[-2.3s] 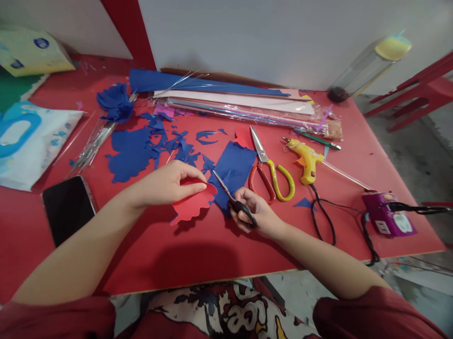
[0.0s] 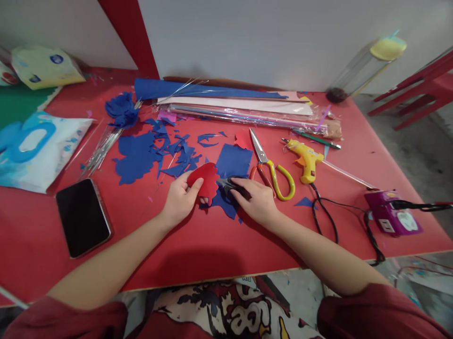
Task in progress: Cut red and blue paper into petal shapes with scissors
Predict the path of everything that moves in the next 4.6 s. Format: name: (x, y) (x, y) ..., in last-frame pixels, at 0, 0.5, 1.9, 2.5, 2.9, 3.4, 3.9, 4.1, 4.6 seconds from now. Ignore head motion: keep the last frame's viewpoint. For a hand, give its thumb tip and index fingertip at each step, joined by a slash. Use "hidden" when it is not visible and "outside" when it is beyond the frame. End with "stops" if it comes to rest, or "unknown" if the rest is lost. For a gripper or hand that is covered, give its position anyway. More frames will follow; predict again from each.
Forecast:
red petal template with blue paper backing: (204, 182) (207, 183) (206, 183) (205, 182) (215, 193) (210, 185) (209, 158) (209, 162) (194, 159)
large scissors with red and yellow handles: (266, 164) (265, 162) (263, 166) (268, 163) (287, 149) (271, 169) (261, 180) (255, 180) hidden
left hand: (205, 178)/(205, 180) (209, 179)/(207, 180) (208, 178)/(207, 180) (207, 178)/(206, 178) (215, 188)/(214, 186) (214, 182)/(211, 181) (213, 151)/(217, 151) (211, 154)/(214, 155) (195, 153)/(188, 148)
right hand: (234, 190)/(230, 184) (256, 177)/(253, 168) (235, 188)/(232, 187) (272, 185)/(270, 165) (290, 175)/(298, 157) (263, 187)/(256, 180) (265, 196)/(243, 193) (264, 203)/(238, 196) unknown

